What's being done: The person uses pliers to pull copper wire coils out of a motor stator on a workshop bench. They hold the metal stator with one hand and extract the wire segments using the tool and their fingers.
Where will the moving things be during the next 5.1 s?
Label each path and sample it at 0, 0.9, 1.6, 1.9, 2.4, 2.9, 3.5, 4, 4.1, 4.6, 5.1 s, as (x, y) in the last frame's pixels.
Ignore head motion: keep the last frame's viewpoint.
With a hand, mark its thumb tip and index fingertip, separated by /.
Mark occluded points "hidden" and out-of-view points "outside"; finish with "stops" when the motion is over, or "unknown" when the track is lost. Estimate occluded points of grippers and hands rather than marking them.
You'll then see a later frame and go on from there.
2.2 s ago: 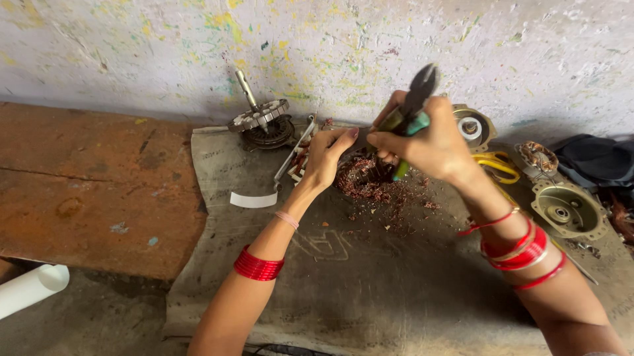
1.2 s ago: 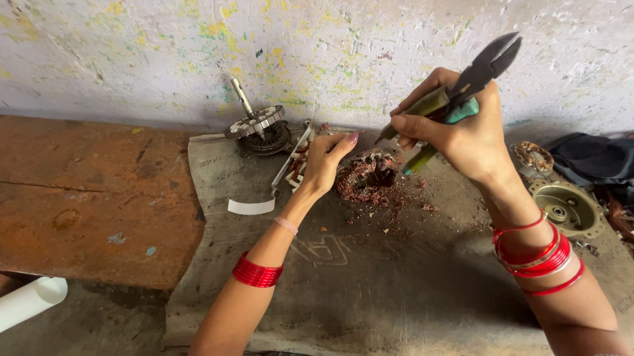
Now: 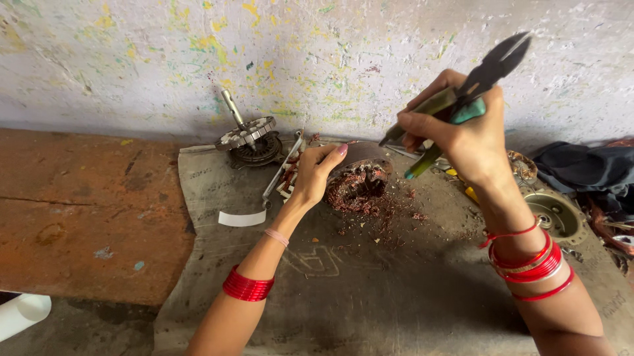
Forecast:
green-handled cutting pliers: (461, 100) (409, 120) (462, 105) (411, 117) (457, 118) (403, 124) (411, 125) (421, 119) (423, 121) (407, 127) (404, 117)
left hand: (342, 148)/(339, 170) (339, 150)/(345, 167) (342, 149)/(341, 170) (340, 151)/(344, 168) (344, 148)/(334, 173) (340, 148)/(342, 167) (340, 148)/(348, 162) (341, 147)/(340, 170) (342, 148)/(342, 169) (344, 145)/(334, 171) (342, 147)/(348, 161)
right hand: (402, 122)/(409, 118) (381, 137)/(385, 135) (403, 121)/(409, 114) (375, 142)/(379, 137) (391, 124)/(398, 119) (367, 140)/(373, 135) (370, 145)/(375, 141) (371, 143)/(377, 132) (368, 145)/(374, 136) (374, 149)/(380, 142) (374, 145)/(376, 142)

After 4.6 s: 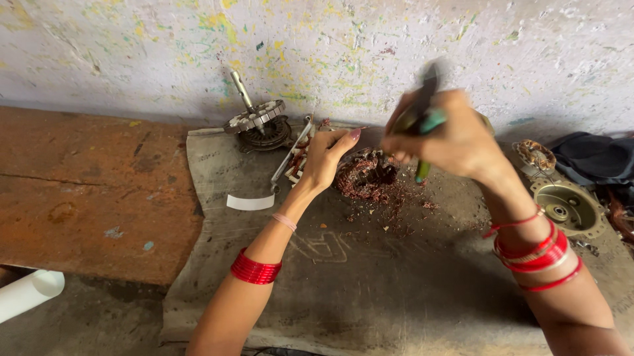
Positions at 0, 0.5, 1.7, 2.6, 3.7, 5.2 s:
green-handled cutting pliers: (423, 112) (420, 102) (421, 107) (427, 100) (441, 103) (421, 96)
left hand: (355, 132)/(343, 159) (353, 133)/(358, 148) (355, 133)/(351, 156) (351, 133)/(353, 154) (352, 134)/(346, 158) (352, 135)/(353, 154)
right hand: (388, 136)/(394, 128) (387, 131)/(390, 129) (389, 138)/(393, 134) (390, 127)/(391, 124) (399, 129)/(397, 122) (388, 123)/(388, 120)

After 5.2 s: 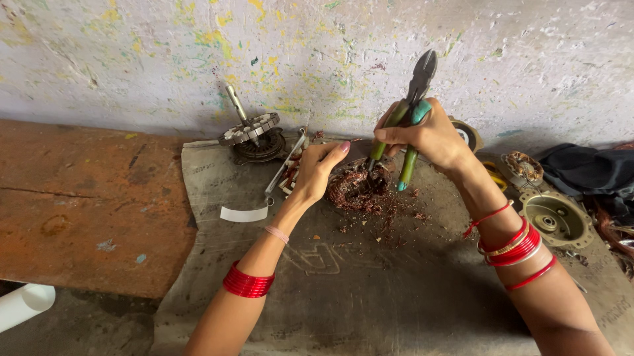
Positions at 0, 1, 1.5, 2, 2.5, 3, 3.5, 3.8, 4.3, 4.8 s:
green-handled cutting pliers: (410, 109) (409, 121) (403, 115) (449, 89) (379, 150) (402, 121) (395, 122) (400, 121) stops
right hand: (378, 135)/(379, 132) (372, 139)/(375, 131) (375, 137)/(378, 139) (407, 107)/(408, 109) (360, 173)/(362, 170) (374, 139)/(374, 136) (363, 139)/(365, 136) (369, 143)/(373, 142) stops

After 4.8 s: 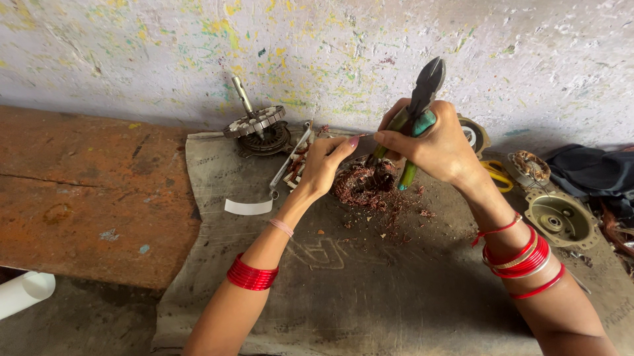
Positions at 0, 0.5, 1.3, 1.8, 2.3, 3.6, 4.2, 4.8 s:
green-handled cutting pliers: (413, 115) (456, 136) (463, 179) (446, 183) (387, 219) (360, 211) (368, 211) (364, 217)
left hand: (353, 142)/(349, 164) (353, 141)/(334, 166) (348, 143)/(348, 163) (349, 144)/(343, 165) (348, 140)/(347, 163) (350, 142)/(355, 154) (359, 141)/(358, 157) (385, 153)/(357, 156)
right hand: (379, 135)/(383, 135) (417, 155)/(408, 150) (442, 185)/(435, 189) (427, 201)/(418, 198) (383, 237)/(372, 244) (367, 232)/(330, 230) (370, 242)/(346, 231) (354, 256)/(335, 237)

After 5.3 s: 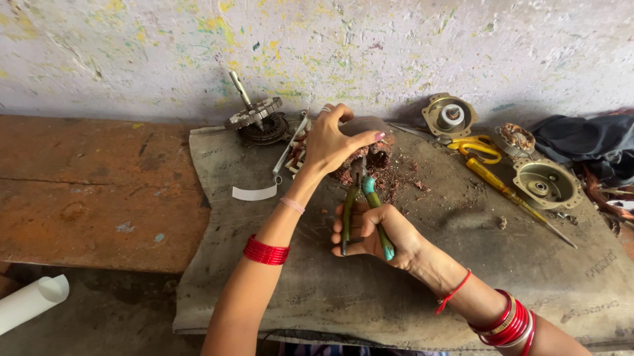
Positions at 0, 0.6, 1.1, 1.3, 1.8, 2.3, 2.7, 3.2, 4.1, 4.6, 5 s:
green-handled cutting pliers: (362, 190) (362, 189) (365, 188) (366, 186) (364, 184) (365, 196) (395, 191) (388, 179) stops
left hand: (381, 136)/(353, 126) (392, 130)/(355, 135) (388, 137)/(380, 118) (390, 134)/(381, 117) (386, 134)/(377, 118) (361, 130)/(345, 126) (358, 128)/(346, 127) (362, 129)/(348, 127) (367, 134)/(359, 124) stops
right hand: (367, 230)/(338, 210) (363, 232)/(341, 209) (369, 228)/(340, 209) (370, 224)/(337, 208) (369, 219)/(334, 204) (381, 232)/(343, 219) (409, 229)/(375, 211) (400, 215)/(371, 198) (398, 218)/(371, 188) (396, 217)/(368, 189) (402, 218)/(371, 190)

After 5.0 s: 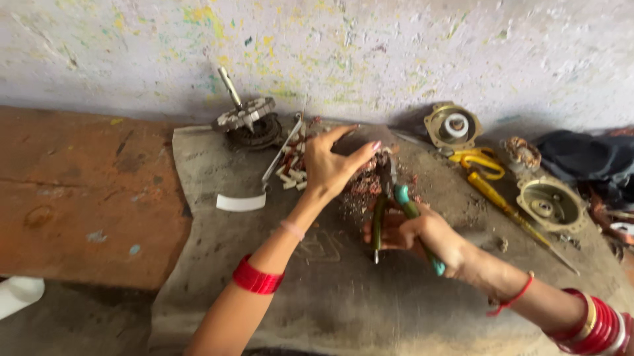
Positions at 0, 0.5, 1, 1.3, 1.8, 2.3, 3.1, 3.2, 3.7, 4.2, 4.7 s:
green-handled cutting pliers: (392, 198) (389, 200) (388, 195) (394, 230) (484, 166) (466, 168) (440, 127) (445, 125) (474, 137) (468, 139) (498, 154)
left hand: (374, 145)/(367, 132) (369, 148)/(361, 133) (363, 144)/(355, 130) (355, 141)/(353, 134) (311, 117)/(307, 97) (323, 120)/(320, 106) (369, 144)/(359, 126) (365, 144)/(359, 130) (360, 141)/(359, 131) (358, 141)/(358, 133) (355, 137)/(356, 128)
right hand: (405, 242)/(372, 207) (405, 241)/(369, 210) (394, 231)/(367, 206) (415, 263)/(376, 247) (463, 172)/(461, 163) (446, 193)/(446, 179) (436, 136)/(451, 105) (441, 125)/(451, 104) (436, 124)/(428, 119) (427, 131)/(421, 125) (448, 137)/(444, 126)

